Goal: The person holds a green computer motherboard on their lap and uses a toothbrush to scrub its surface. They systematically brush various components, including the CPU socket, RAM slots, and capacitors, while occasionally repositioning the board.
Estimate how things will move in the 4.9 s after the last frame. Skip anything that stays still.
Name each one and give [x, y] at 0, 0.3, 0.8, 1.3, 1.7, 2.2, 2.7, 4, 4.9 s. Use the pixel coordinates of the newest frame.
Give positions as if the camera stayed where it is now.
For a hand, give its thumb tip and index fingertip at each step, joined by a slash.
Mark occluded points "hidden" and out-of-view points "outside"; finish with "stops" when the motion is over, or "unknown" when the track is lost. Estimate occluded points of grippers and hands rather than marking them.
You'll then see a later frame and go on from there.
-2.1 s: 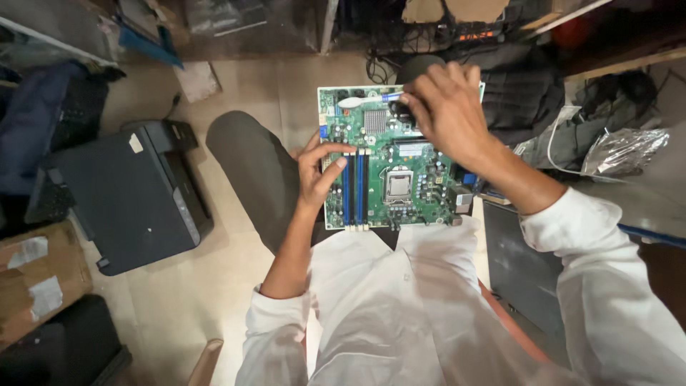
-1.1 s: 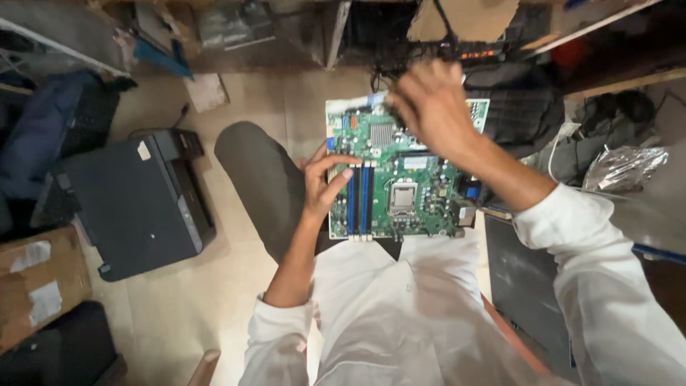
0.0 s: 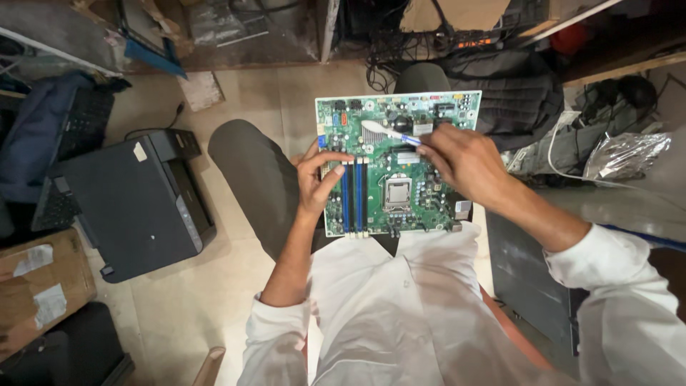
white and blue toothbrush: [405, 137] [406, 137] [412, 142] [414, 142] [413, 137] [441, 131] [434, 136] [430, 116] [460, 120]
right hand: [422, 149]/[427, 142] [423, 151]/[432, 146] [429, 153]/[435, 148] [429, 152]/[436, 146] [427, 150]/[436, 145] [459, 145]/[465, 138] [452, 148]/[457, 141] [445, 128]/[452, 121] [477, 129]/[479, 120]

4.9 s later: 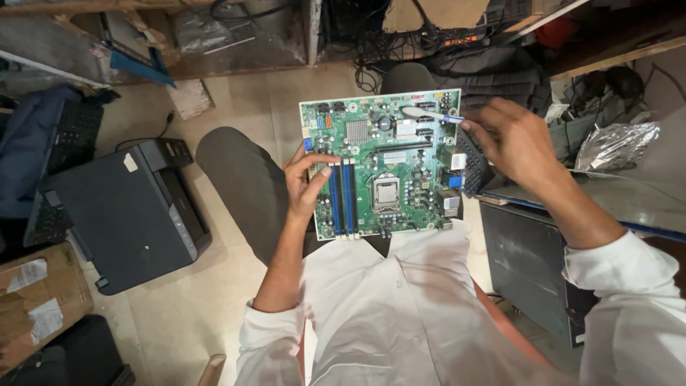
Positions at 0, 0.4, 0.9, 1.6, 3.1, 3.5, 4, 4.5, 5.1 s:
white and blue toothbrush: [448, 118] [461, 115] [472, 121] [469, 138] [453, 127] [444, 124] [448, 114] [436, 136] [454, 123]
left hand: [329, 172]/[334, 160] [325, 172]/[331, 161] [319, 172]/[327, 161] [315, 171]/[322, 160] [317, 174]/[325, 163] [319, 176]/[326, 165] [319, 175]/[325, 165] [322, 176]/[328, 166] [326, 175]/[332, 164]
right hand: [465, 126]/[467, 117] [479, 122]/[481, 114] [490, 129]/[490, 127] [488, 142]/[484, 138] [467, 133]/[465, 126] [458, 132]/[456, 124] [464, 121]/[462, 115] [448, 143]/[447, 135] [468, 129]/[471, 122]

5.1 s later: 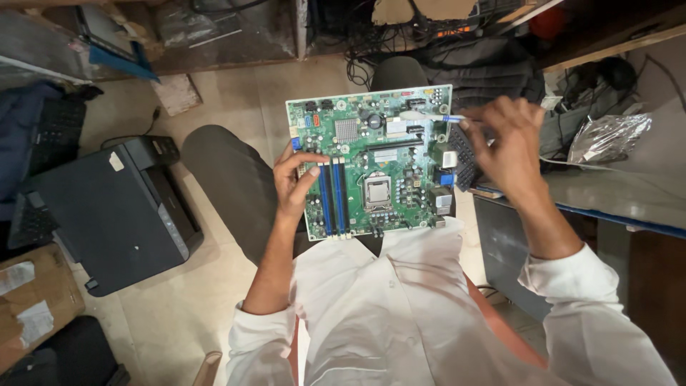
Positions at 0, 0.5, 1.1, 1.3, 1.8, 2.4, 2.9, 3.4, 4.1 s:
white and blue toothbrush: [447, 118] [393, 134] [391, 124] [392, 132] [399, 145] [395, 157] [373, 152] [371, 148] [383, 144]
right hand: [461, 124]/[463, 117] [409, 138]/[415, 129] [410, 131]/[415, 122] [410, 142]/[412, 135] [425, 159]/[420, 150] [402, 187]/[407, 172] [381, 186]/[379, 152] [381, 194]/[379, 155] [394, 185]/[386, 148]

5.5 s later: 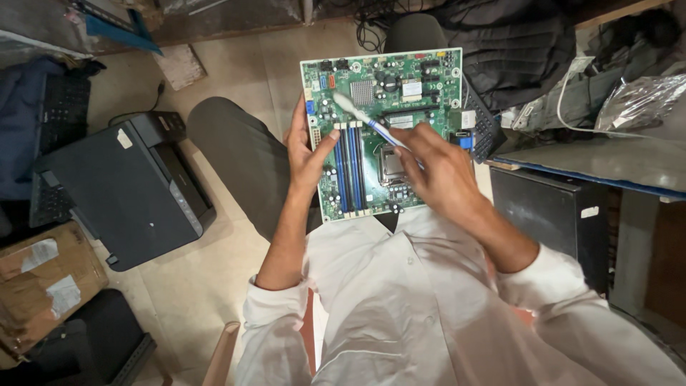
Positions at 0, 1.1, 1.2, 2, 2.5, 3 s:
white and blue toothbrush: [375, 125] [385, 112] [378, 119] [368, 104] [382, 106] [372, 92]
right hand: [400, 152]/[393, 130] [422, 121]/[406, 105] [414, 132]/[401, 115] [403, 118]/[390, 102] [419, 119]/[404, 100] [403, 112]/[394, 96]

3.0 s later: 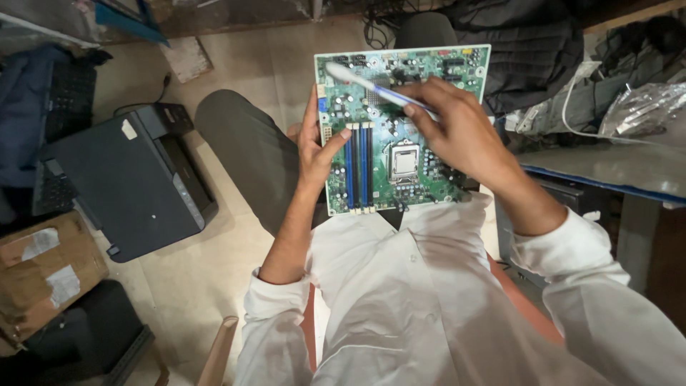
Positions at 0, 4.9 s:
green computer motherboard: [400, 132] [416, 128]
left hand: [348, 132]/[319, 84] [384, 123]/[351, 68]

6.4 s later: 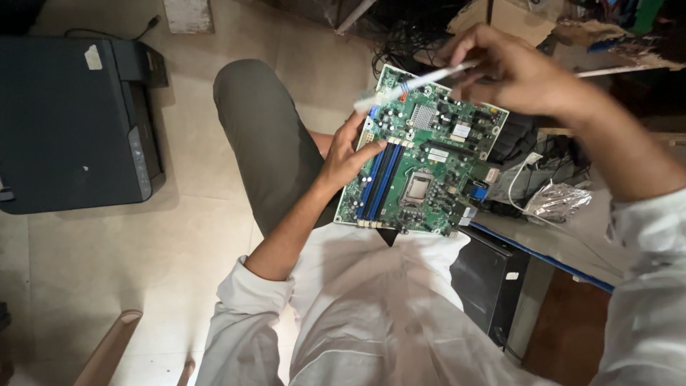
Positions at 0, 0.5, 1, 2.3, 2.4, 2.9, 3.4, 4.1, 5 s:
green computer motherboard: [418, 158] [420, 159] [421, 162] [441, 176] [436, 178] [417, 181] [410, 187] [408, 184] [398, 171]
white and blue toothbrush: [414, 84] [454, 94] [471, 87] [483, 125] [475, 132] [428, 127] [427, 128] [438, 124] [415, 134]
left hand: [384, 144]/[373, 90] [388, 154]/[380, 94] [397, 153]/[382, 90] [434, 171]/[425, 103] [430, 172]/[422, 104] [392, 168]/[382, 106] [386, 175]/[376, 112] [381, 172]/[371, 111] [356, 154]/[351, 101]
right hand: [464, 86]/[462, 65] [482, 107]/[500, 94] [525, 119]/[490, 78] [543, 171]/[506, 128] [545, 171]/[509, 131] [490, 173]/[447, 121] [499, 187]/[437, 134] [481, 162]/[455, 123] [449, 159]/[434, 132]

